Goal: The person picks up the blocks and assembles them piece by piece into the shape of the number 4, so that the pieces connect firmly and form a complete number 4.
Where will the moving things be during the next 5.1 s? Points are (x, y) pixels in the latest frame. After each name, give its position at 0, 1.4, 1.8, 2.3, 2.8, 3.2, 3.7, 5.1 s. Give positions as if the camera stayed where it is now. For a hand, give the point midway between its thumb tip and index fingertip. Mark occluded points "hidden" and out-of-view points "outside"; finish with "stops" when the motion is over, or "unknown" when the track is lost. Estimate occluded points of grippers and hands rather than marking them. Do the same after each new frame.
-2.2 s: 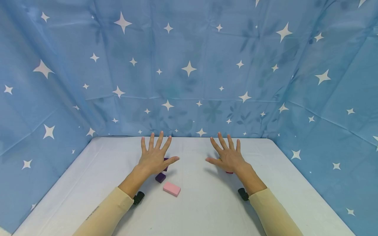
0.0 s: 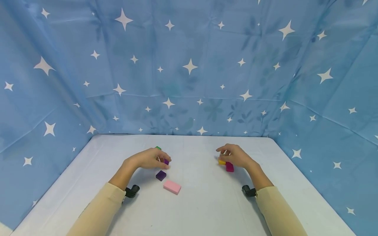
dark purple square block: (161, 176) (161, 176) (162, 175) (164, 173) (172, 173) (184, 174) (188, 178) (189, 180)
yellow block: (222, 161) (221, 160) (221, 161) (220, 162) (212, 162) (206, 162) (204, 164) (198, 167)
left hand: (172, 165) (164, 176) (165, 175) (168, 173) (175, 173) (187, 175) (192, 178) (190, 179)
right hand: (221, 156) (223, 161) (223, 161) (221, 161) (213, 163) (208, 162) (206, 163) (202, 167)

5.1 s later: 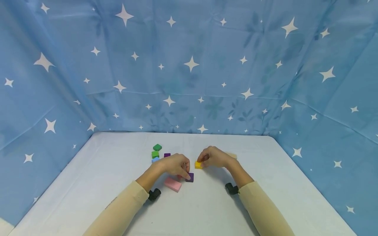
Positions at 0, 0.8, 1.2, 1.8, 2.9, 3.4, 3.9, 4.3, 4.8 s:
yellow block: (198, 165) (196, 168) (195, 169) (194, 170) (192, 171) stops
right hand: (203, 165) (200, 168) (199, 169) (198, 170) (196, 172) stops

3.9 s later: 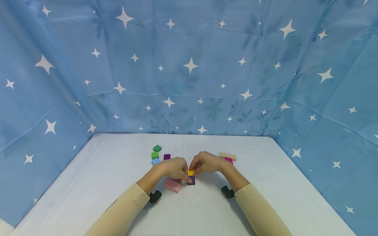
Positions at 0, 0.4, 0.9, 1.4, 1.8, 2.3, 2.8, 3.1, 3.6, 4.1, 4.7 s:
left hand: (189, 183) (189, 183) (189, 183) (189, 182) (185, 167) (178, 155) (170, 148) (166, 147) (163, 145) (164, 146) (163, 152)

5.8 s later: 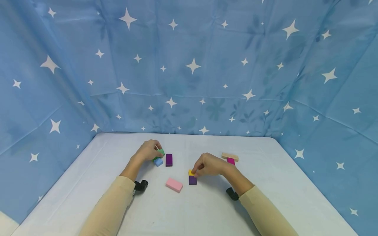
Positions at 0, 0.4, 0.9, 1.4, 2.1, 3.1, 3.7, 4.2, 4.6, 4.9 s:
dark green block: (161, 153) (161, 152) (162, 150) (169, 148) (174, 150) (187, 159) stops
left hand: (164, 153) (165, 153) (166, 149) (172, 147) (178, 150) (191, 158) (191, 160) stops

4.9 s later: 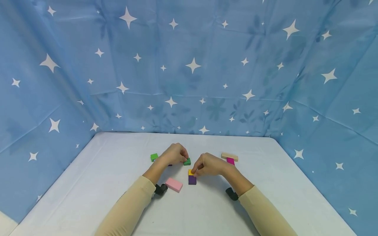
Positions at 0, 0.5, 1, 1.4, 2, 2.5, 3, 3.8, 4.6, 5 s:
left hand: (190, 161) (191, 162) (192, 164) (193, 165) (193, 166) (194, 166) (194, 167) (193, 167) (194, 167) (193, 175)

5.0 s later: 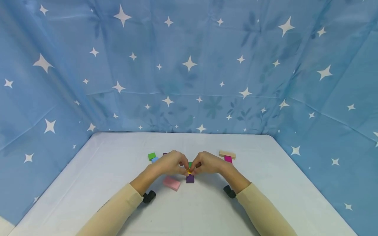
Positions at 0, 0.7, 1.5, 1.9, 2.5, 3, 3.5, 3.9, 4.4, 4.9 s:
right hand: (193, 175) (194, 174) (200, 163) (204, 159) (214, 150) (219, 151) (222, 152) (227, 152) (231, 153) (233, 155)

